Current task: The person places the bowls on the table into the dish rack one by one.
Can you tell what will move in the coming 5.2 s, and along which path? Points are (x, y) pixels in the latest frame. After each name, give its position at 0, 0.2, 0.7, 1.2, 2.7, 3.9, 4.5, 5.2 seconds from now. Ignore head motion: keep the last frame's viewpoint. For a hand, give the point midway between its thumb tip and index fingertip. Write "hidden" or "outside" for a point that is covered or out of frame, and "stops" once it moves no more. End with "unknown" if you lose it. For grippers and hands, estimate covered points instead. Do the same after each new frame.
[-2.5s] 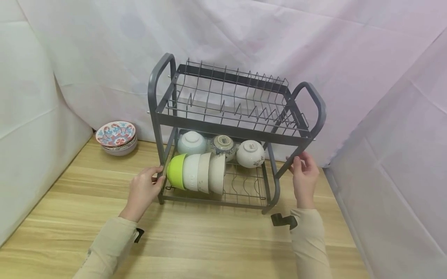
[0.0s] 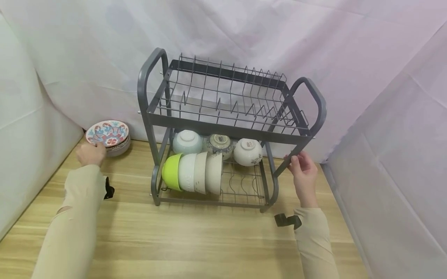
red and blue floral bowl: (108, 133) (108, 133) (108, 133) (108, 131) (107, 168) (172, 217) (201, 227) (208, 229)
left hand: (89, 145) (86, 140) (86, 135) (85, 131) (76, 156) (155, 195) (189, 205) (198, 205)
right hand: (293, 153) (293, 153) (293, 154) (293, 154) (293, 154) (293, 155) (292, 163) (214, 253)

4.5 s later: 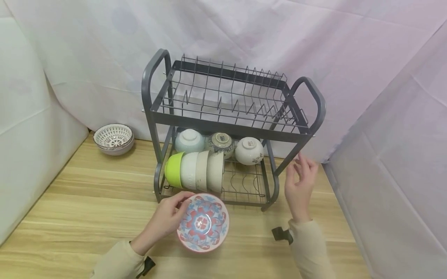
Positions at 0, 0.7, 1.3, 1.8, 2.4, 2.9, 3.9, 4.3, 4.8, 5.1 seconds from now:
red and blue floral bowl: (203, 222) (209, 224) (209, 225) (231, 206) (248, 180) (237, 174) (230, 172) stops
left hand: (191, 202) (200, 202) (200, 200) (169, 175) (158, 171) stops
right hand: (292, 161) (215, 248) (217, 251) (239, 230) (258, 188) (246, 179) (234, 180) (230, 183) stops

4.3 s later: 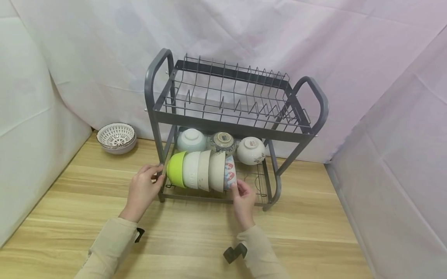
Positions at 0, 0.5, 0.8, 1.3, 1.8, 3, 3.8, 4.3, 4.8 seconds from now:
left hand: (161, 173) (161, 173) (161, 173) (161, 173) (161, 173) (139, 155) (98, 144) (97, 142) (93, 137)
right hand: (232, 183) (229, 183) (229, 183) (261, 176) (306, 150) (296, 150) stops

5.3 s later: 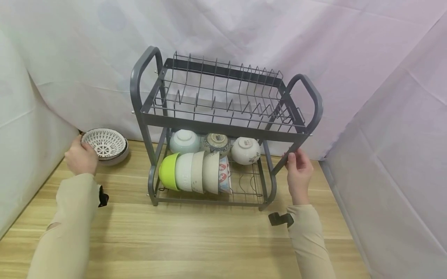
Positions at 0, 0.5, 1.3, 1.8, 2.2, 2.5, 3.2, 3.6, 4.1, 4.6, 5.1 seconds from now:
black and white patterned bowl: (104, 143) (106, 147) (133, 189) (173, 217) (195, 225) (203, 226) (210, 229) (210, 231) (216, 228) (247, 201) (255, 178)
left hand: (76, 137) (76, 139) (109, 174) (158, 196) (182, 202) (190, 204) (199, 206) (201, 207) (201, 201) (156, 180) (151, 175)
right hand: (291, 150) (291, 150) (291, 151) (291, 152) (291, 152) (287, 160) (217, 258) (217, 259) (223, 254) (257, 221) (265, 188)

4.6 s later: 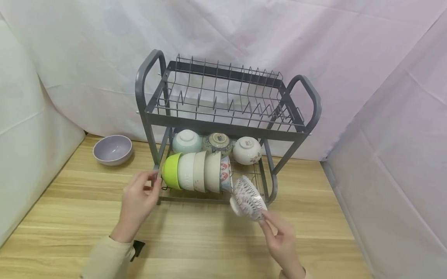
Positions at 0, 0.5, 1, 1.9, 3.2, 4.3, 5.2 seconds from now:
black and white patterned bowl: (248, 198) (255, 176) (245, 174) (239, 175) stops
left hand: (159, 179) (154, 174) (155, 175) (155, 175) (155, 175) (155, 176) (89, 150)
right hand: (258, 218) (265, 187) (256, 178) (245, 181) (247, 179) (294, 147) (293, 148)

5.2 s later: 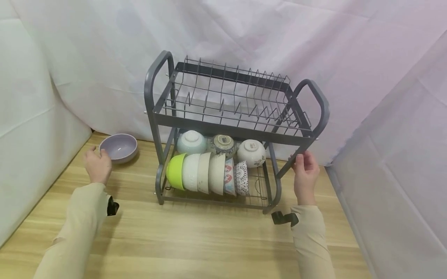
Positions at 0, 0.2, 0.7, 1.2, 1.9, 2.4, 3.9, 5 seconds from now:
purple bowl: (119, 148) (118, 148) (118, 148) (118, 151) (117, 161) (129, 186) (217, 226) (230, 223)
left hand: (95, 148) (91, 153) (95, 153) (95, 154) (91, 157) (103, 176) (207, 204) (211, 200)
right hand: (299, 152) (299, 152) (298, 152) (299, 152) (299, 152) (299, 152) (230, 240) (228, 255)

